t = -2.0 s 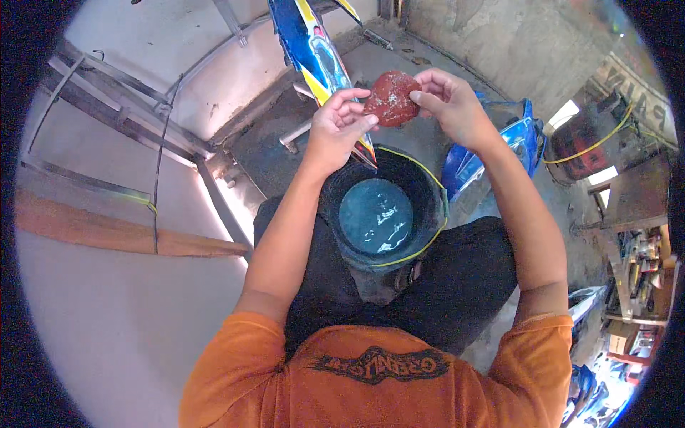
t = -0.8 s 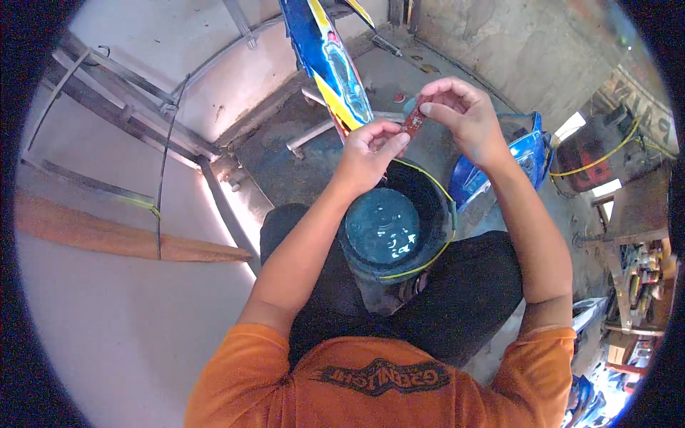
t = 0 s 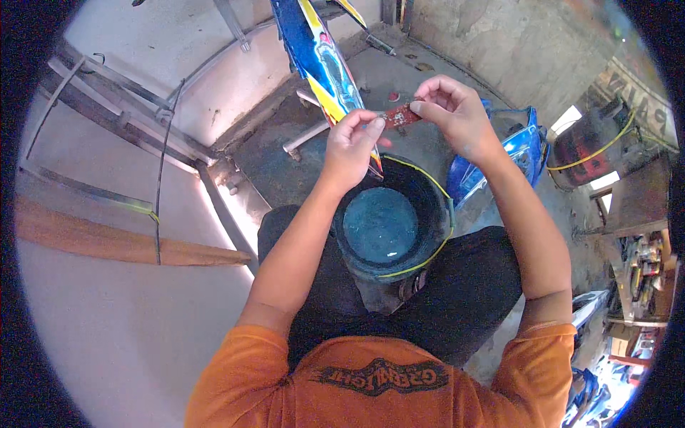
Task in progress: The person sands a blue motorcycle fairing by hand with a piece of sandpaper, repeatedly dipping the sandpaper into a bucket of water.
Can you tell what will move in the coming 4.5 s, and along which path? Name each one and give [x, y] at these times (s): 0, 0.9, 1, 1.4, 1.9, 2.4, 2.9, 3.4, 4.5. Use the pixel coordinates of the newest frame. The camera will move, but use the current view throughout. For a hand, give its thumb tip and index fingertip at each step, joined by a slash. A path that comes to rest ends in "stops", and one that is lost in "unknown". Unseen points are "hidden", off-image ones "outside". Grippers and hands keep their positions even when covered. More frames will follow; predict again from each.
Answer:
reddish-brown sandpaper piece: [399, 116] [396, 114] [394, 117] [394, 118] [393, 118] [390, 117] [397, 119] [392, 114] [398, 81]
left hand: [381, 122]/[384, 125] [384, 132]/[368, 100] [382, 135]/[370, 104] [376, 128]/[373, 114] [376, 122]/[373, 119] [378, 126]/[371, 113] [382, 132]/[378, 123] [380, 131]/[372, 117] [317, 87]/[303, 89]
right hand: [415, 107]/[417, 100] [416, 102]/[406, 81] [414, 105]/[403, 89] [407, 128]/[399, 107] [400, 120]/[399, 119] [403, 118]/[398, 107] [406, 126]/[396, 110] [408, 124]/[387, 102] [389, 85]/[388, 84]

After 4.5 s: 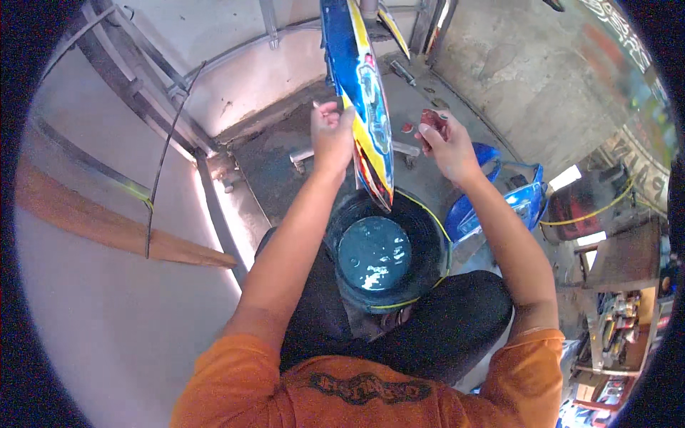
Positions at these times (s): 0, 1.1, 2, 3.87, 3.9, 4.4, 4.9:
reddish-brown sandpaper piece: [432, 123] [387, 88] [391, 83] [386, 112] [387, 105] [387, 80] [385, 79]
left hand: [352, 109]/[336, 107] [368, 123]/[360, 124] [366, 121]/[355, 123] [365, 125]/[356, 123] [366, 124]/[357, 122] [370, 122]/[362, 121] [369, 123]/[364, 124]
right hand: [424, 125]/[421, 123] [382, 95]/[395, 98] [387, 87]/[401, 96] [380, 109]/[387, 111] [381, 105]/[387, 108] [381, 86]/[394, 89] [378, 82]/[392, 85]

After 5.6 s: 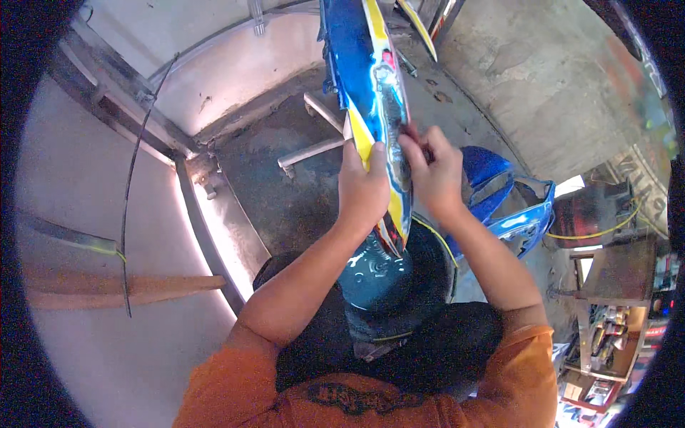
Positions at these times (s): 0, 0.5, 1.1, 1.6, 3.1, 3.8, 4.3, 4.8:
reddish-brown sandpaper piece: [413, 137] [409, 128] [410, 106] [411, 100] [409, 99] [402, 79] [401, 72] [393, 70]
right hand: [403, 140]/[417, 145] [401, 134]/[415, 139] [399, 121]/[414, 119] [405, 116]/[418, 118] [402, 117]/[418, 118] [395, 97]/[411, 98] [394, 90]/[411, 91] [387, 89]/[403, 92]

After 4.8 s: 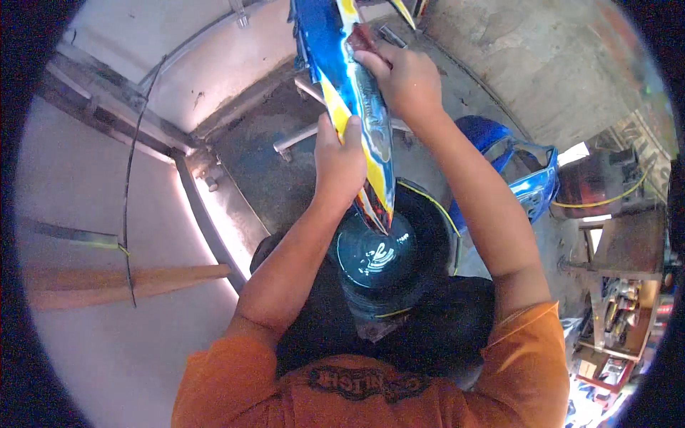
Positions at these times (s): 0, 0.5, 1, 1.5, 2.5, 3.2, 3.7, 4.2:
reddish-brown sandpaper piece: [365, 43] [368, 43] [371, 46] [374, 41] [379, 40] [380, 81] [405, 112] [410, 100]
left hand: [354, 119]/[346, 119] [354, 119]/[346, 116] [353, 118]/[347, 117] [360, 118]/[353, 117] [363, 118]/[353, 113] [358, 117]/[348, 110] [366, 114]/[357, 107] [364, 115]/[355, 106]
right hand: [360, 61]/[378, 63] [362, 62]/[383, 70] [363, 66]/[382, 73] [365, 60]/[381, 64] [371, 60]/[387, 64] [372, 94]/[389, 98] [393, 125]/[407, 119] [402, 114]/[398, 110]

